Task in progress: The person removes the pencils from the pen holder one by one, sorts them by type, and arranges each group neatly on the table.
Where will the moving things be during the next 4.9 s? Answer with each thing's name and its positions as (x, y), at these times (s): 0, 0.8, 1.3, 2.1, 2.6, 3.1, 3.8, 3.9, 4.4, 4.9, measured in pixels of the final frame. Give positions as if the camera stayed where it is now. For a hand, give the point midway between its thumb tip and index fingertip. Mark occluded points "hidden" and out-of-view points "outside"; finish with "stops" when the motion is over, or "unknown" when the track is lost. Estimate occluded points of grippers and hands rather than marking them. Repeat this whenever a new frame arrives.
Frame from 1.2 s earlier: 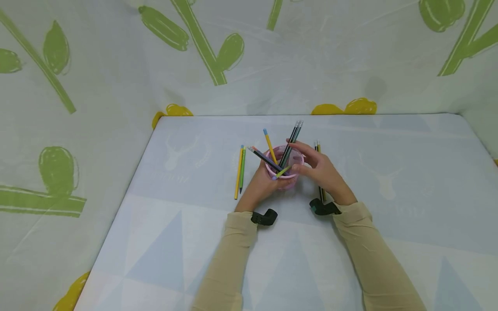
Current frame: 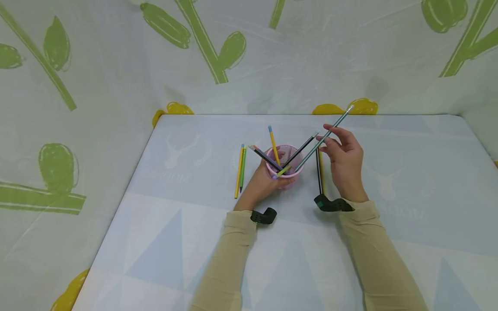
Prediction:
teal striped pencil: (324, 138) (330, 149) (330, 162) (328, 171) (324, 167) stops
right hand: (328, 133) (333, 140) (328, 152) (325, 159) (325, 152) (318, 148) (295, 161) (291, 163) (284, 164) (280, 166)

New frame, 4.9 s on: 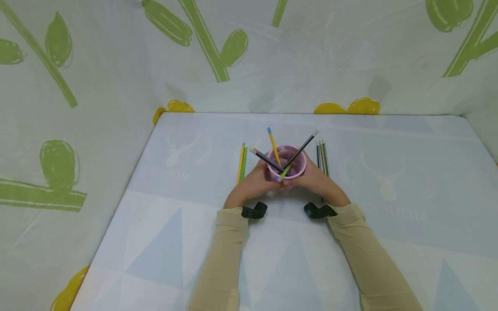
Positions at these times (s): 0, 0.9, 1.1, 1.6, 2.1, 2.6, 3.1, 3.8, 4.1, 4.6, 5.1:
lime green pencil with lavender eraser: (286, 173) (286, 173) (286, 173) (286, 173) (286, 173) (283, 180) (275, 164) (230, 147) (225, 151) (228, 158) (231, 164)
left hand: (282, 168) (278, 169) (274, 171) (269, 176) (272, 175) (284, 181) (278, 167) (233, 137) (229, 138) (233, 145) (233, 151)

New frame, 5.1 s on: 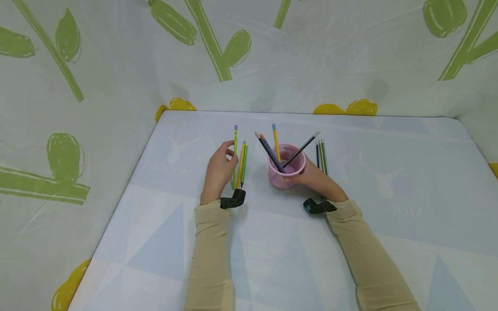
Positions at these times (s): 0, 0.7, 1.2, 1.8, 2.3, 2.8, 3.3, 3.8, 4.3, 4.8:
left hand: (234, 148) (235, 156) (237, 159) (249, 152) (270, 158) (279, 161) (283, 162) (283, 164) (285, 165) (286, 168)
right hand: (281, 163) (281, 163) (281, 163) (282, 163) (282, 163) (281, 163) (280, 163) (283, 166) (302, 155) (296, 153)

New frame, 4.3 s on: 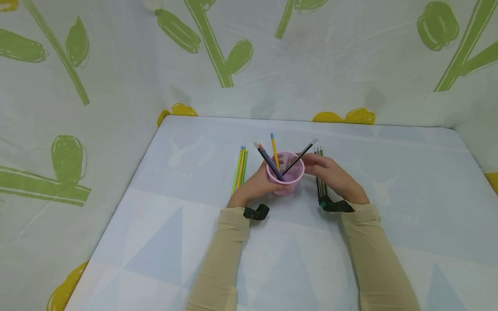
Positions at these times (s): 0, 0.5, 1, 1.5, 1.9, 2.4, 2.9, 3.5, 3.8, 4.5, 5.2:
black and white striped pencil: (299, 157) (302, 159) (300, 160) (305, 158) (309, 155) (312, 152) (319, 150) (337, 147) (344, 149) (338, 160) (334, 168)
right hand: (301, 161) (296, 160) (296, 160) (308, 152) (311, 150) (316, 147) (324, 142) (343, 135) (348, 135) (336, 146) (328, 156)

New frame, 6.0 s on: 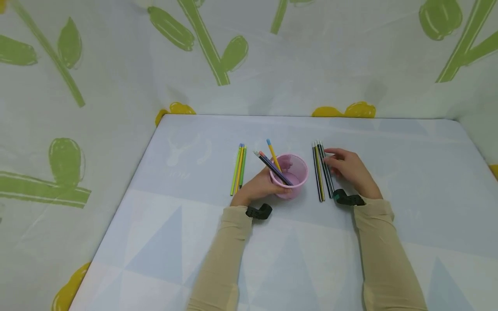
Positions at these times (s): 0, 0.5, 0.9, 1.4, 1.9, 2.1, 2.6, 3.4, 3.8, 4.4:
pink pen holder: (289, 175) (288, 174) (288, 174) (287, 170) (284, 166) (283, 165) stops
purple pencil with orange eraser: (276, 168) (276, 168) (276, 168) (276, 168) (276, 168) (276, 168) (276, 168) (261, 156) (261, 157) (255, 156)
left hand: (289, 175) (287, 175) (287, 173) (282, 169) (277, 167) (276, 165) (275, 166) (266, 153) (268, 153) (259, 148)
right hand: (324, 155) (321, 146) (301, 153) (291, 164) (286, 165) (284, 164) (282, 166) stops

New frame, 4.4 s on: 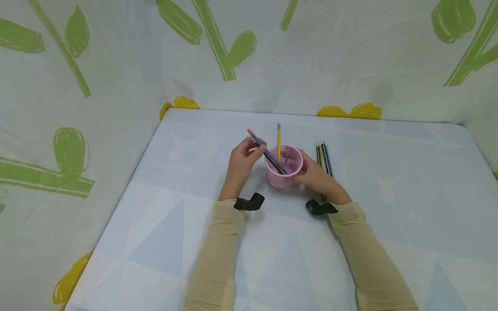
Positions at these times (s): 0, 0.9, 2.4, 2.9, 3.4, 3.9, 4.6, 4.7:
purple pencil with orange eraser: (267, 151) (236, 139) (232, 150) (223, 153) (228, 156) (235, 159) stops
left hand: (264, 145) (224, 131) (222, 139) (218, 136) (227, 144) (233, 150) (238, 156) (239, 155)

